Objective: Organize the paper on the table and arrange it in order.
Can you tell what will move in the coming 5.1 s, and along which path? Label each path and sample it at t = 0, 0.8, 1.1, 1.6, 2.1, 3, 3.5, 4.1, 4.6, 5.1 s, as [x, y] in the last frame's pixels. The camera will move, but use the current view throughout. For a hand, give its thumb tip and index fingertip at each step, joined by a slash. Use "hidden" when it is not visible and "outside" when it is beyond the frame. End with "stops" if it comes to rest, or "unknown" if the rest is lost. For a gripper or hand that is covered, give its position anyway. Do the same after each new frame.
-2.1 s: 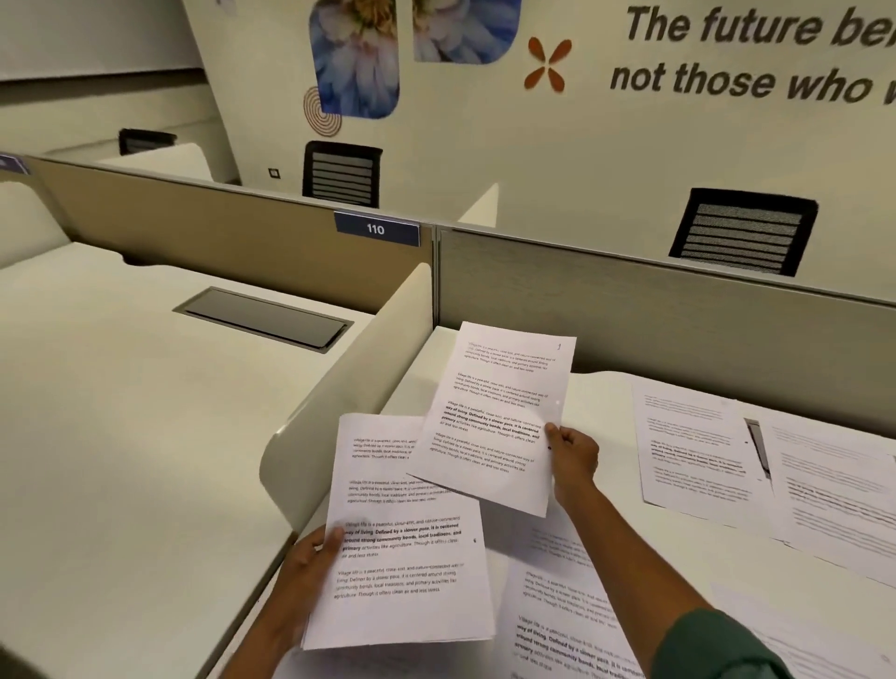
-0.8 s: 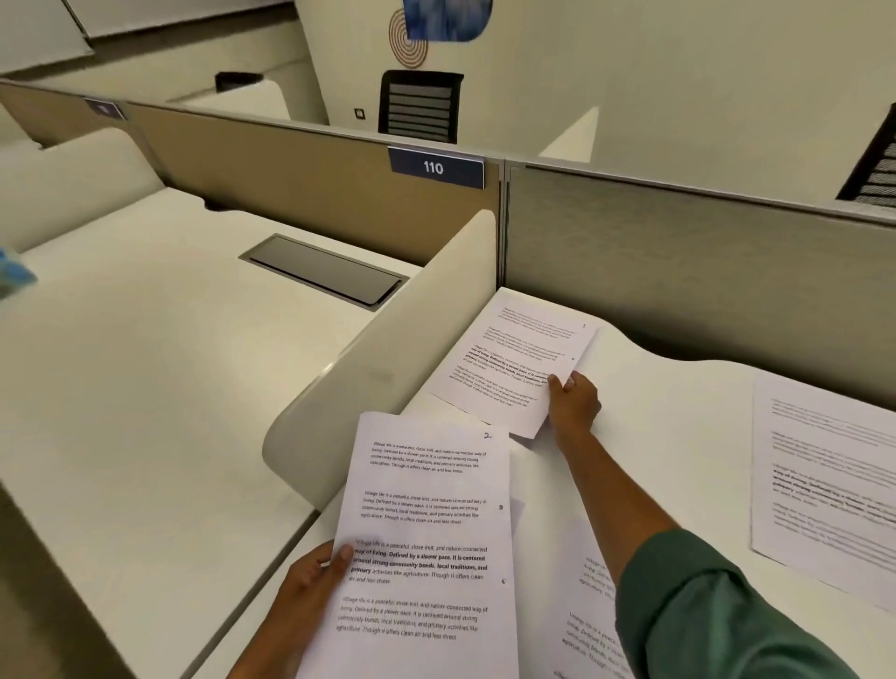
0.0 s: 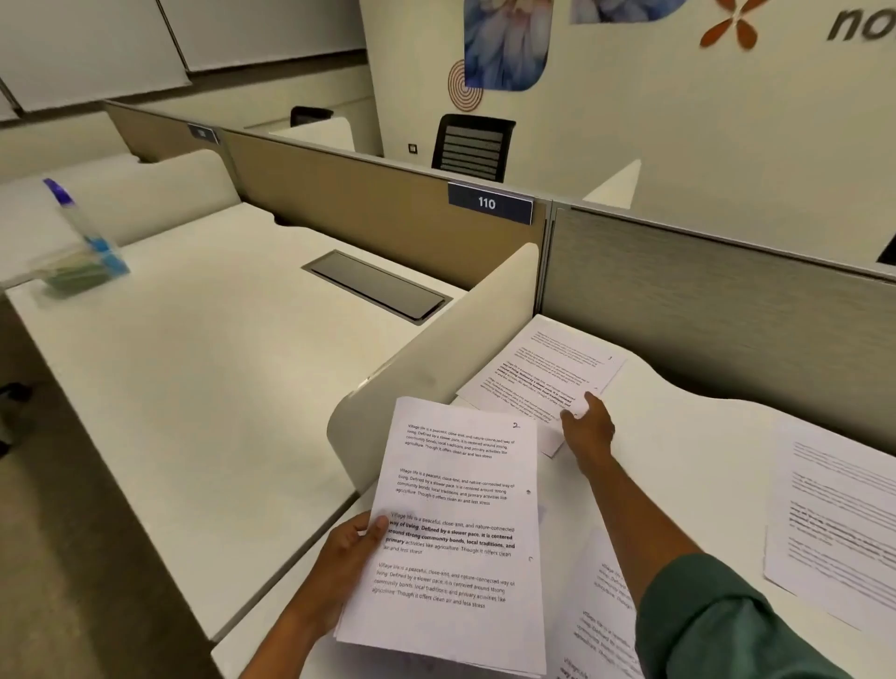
printed sheet numbered 1: [543, 378] [585, 373] stops
printed sheet numbered 2: [451, 532] [523, 502] [551, 530] [613, 535] [670, 520] [661, 478] [654, 457] stops
printed sheet numbered 5: hidden hidden hidden [487, 531] [517, 475] [525, 416] [528, 395] [533, 407] [675, 490] outside
left hand: [388, 520]/[405, 521] [454, 523]/[470, 514] [478, 560]/[496, 551] [462, 566]/[479, 556] [471, 480]/[483, 475] [488, 400]/[499, 401] [481, 378]/[497, 381] [478, 388]/[495, 390] [608, 461]/[627, 466] [880, 636]/[859, 635]
right hand: [563, 413]/[586, 398] [611, 510]/[617, 507] [659, 556]/[662, 556] [724, 582]/[725, 584] [772, 561]/[766, 566] [745, 490]/[762, 485] [672, 487]/[682, 495] [671, 467]/[656, 476] [781, 574]/[779, 574] outside

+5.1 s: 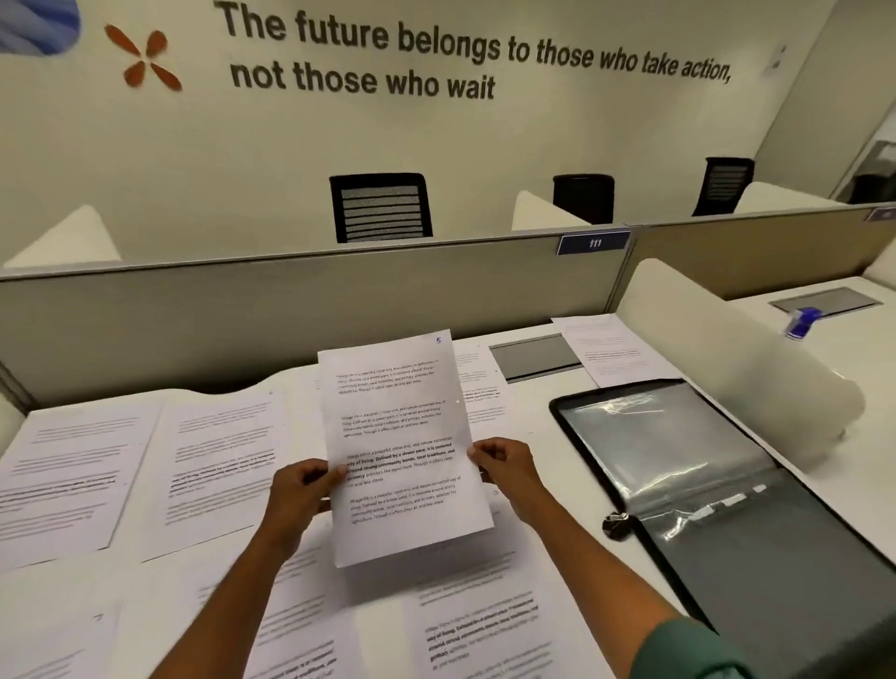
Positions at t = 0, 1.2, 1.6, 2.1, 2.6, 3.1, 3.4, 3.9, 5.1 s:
printed sheet numbered 5: [403, 447] [562, 371] [557, 378] [552, 374] stops
printed sheet numbered 4: [483, 392] [483, 392] [471, 390] [466, 392] stops
left hand: [346, 470]/[345, 477] [532, 382]/[524, 377] [523, 385]/[510, 382] [528, 385]/[491, 382] [537, 381]/[498, 367] [568, 408]/[523, 388] [574, 441]/[522, 417] [543, 564]/[479, 512] [392, 678]/[301, 626]
right hand: [469, 453]/[470, 454] [602, 367]/[602, 367] [597, 368]/[598, 371] [596, 366]/[598, 369] [605, 363]/[604, 368] [619, 394]/[617, 391] [623, 422]/[615, 410] [594, 522]/[595, 496] [461, 619]/[455, 541]

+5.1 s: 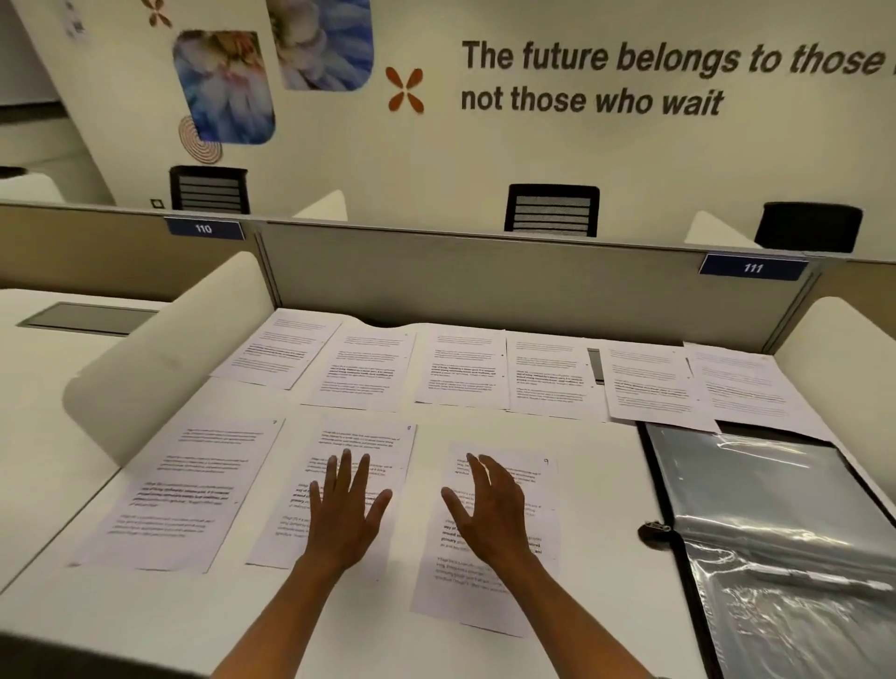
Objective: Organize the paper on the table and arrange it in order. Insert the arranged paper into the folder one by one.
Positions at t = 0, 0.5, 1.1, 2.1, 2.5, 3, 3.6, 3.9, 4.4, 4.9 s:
black zip folder with clear sleeves: [777, 546] [777, 546] [777, 546] [749, 580] [753, 581] [762, 611] [765, 620] [765, 632] [760, 643] [715, 580]
left hand: [386, 493]/[354, 453] [398, 460]/[381, 426] [554, 497]/[555, 456] [695, 522]/[665, 496] [683, 551]/[677, 527] [684, 638]/[692, 622] [641, 530]/[624, 496] [638, 498]/[615, 470] [630, 470]/[605, 465] [583, 440]/[576, 433]
right hand: [445, 488]/[471, 454] [451, 475]/[479, 450] [602, 535]/[644, 534] outside outside outside outside outside outside outside

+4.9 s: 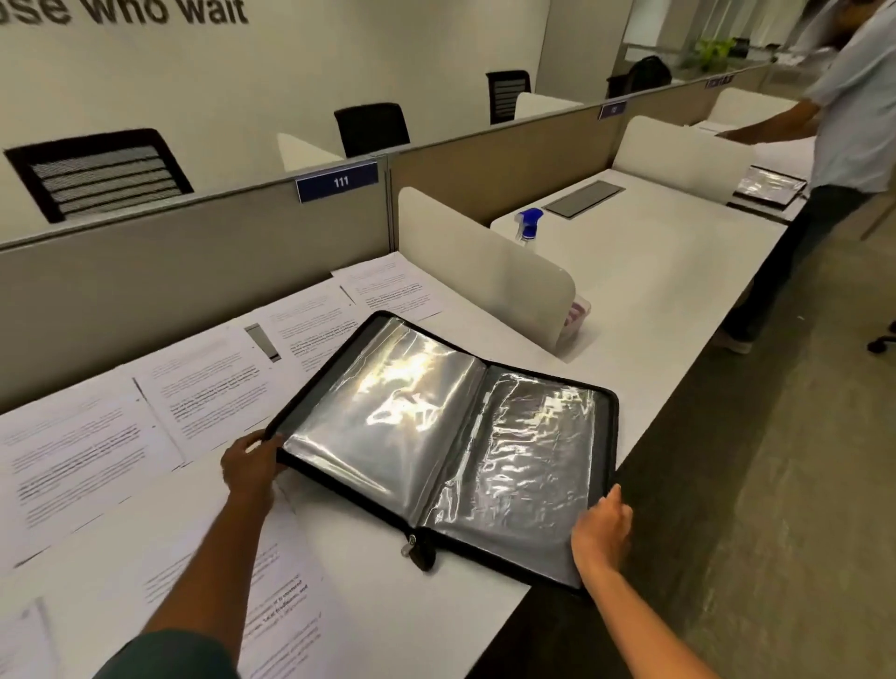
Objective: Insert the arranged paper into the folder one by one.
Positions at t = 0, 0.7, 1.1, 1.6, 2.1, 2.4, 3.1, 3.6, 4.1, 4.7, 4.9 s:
black zip folder with clear sleeves: [451, 445] [379, 467] stops
left hand: [284, 440]/[273, 436] [240, 493]/[229, 487] [249, 479]/[230, 462] [271, 467]/[225, 440] [281, 461]/[212, 422] [290, 465]/[221, 425] [333, 446]/[314, 440] [258, 435]/[305, 475] [318, 458]/[318, 499] [331, 481]/[335, 477] [289, 470]/[275, 451]
right hand: [602, 508]/[620, 487] [480, 572]/[515, 544] [416, 536]/[444, 487] [358, 552]/[376, 503] [363, 537]/[383, 494] [362, 535]/[382, 490] [417, 467]/[436, 446] [442, 456]/[457, 439] [400, 460]/[417, 416] [405, 445]/[422, 407] [400, 473]/[413, 436]

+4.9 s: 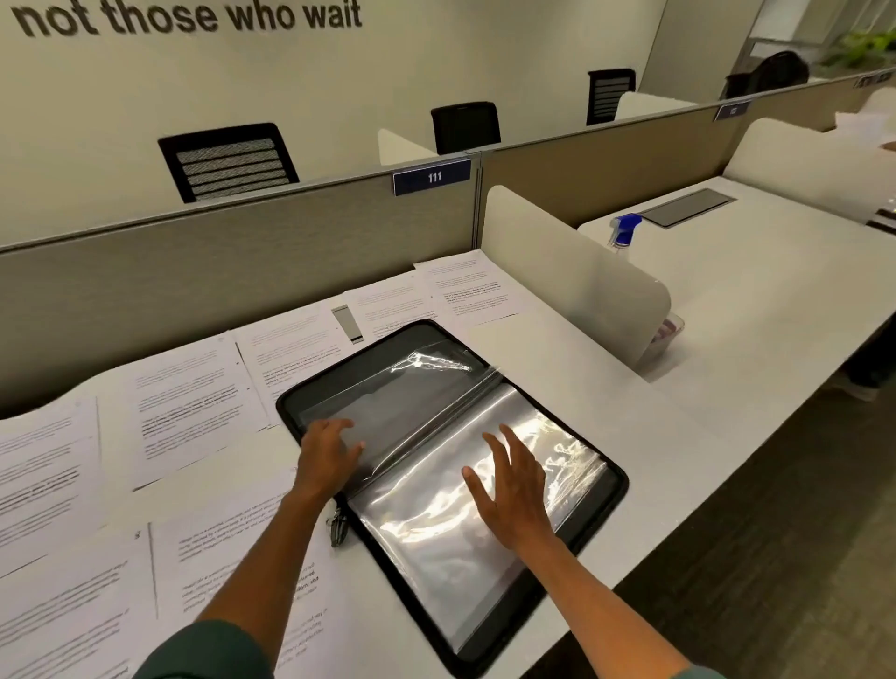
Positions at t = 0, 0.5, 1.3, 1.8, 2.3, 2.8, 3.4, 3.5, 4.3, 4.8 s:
black zip folder with clear sleeves: [441, 462] [438, 468] [445, 454] [445, 451] [440, 421] stops
left hand: [362, 446]/[351, 426] [361, 452]/[334, 412] [417, 530]/[424, 494] [441, 507]/[418, 456] [450, 521]/[418, 468] [248, 536]/[185, 499] outside outside outside outside
right hand: [468, 467]/[482, 433] [469, 484]/[483, 456] [530, 435]/[552, 404] [476, 513]/[487, 459] [462, 481]/[474, 477] [334, 478]/[344, 428] [17, 563]/[61, 477] outside/[16, 490] outside outside

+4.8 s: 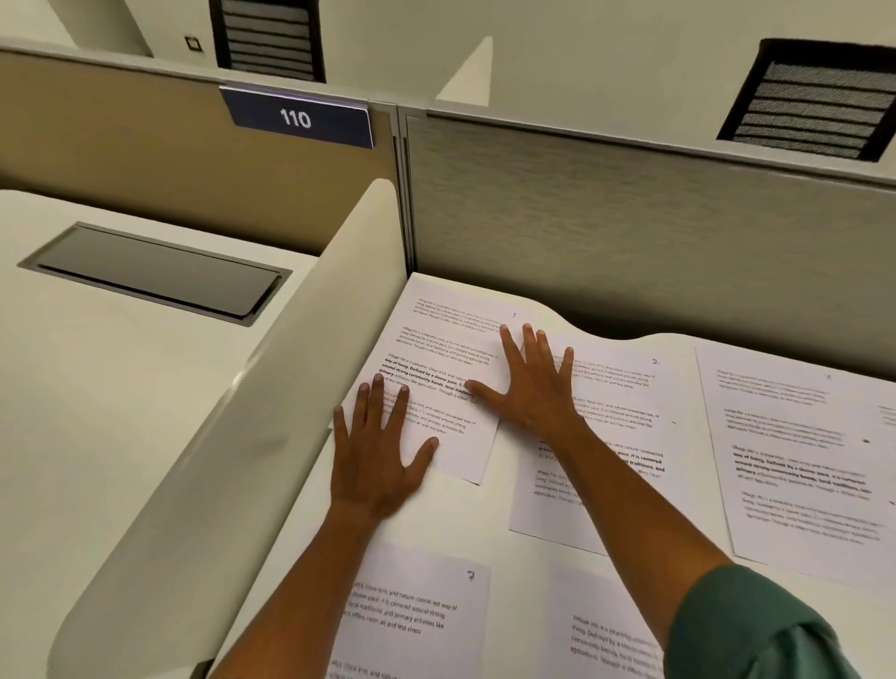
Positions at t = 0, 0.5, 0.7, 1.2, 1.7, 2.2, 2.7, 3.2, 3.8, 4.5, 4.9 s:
printed sheet numbered 1: [437, 375] [437, 375] [434, 376] [438, 375] [502, 343] [755, 383] outside outside outside outside outside
left hand: [429, 439]/[399, 387] [428, 439]/[400, 391] [428, 439]/[400, 391] [427, 442]/[394, 393] [443, 432]/[390, 402] [649, 492]/[642, 502] outside outside outside outside outside
right hand: [470, 381]/[506, 326] [465, 387]/[498, 327] [465, 387]/[496, 327] [472, 377]/[520, 328] [544, 360]/[561, 352] [881, 466]/outside outside unknown

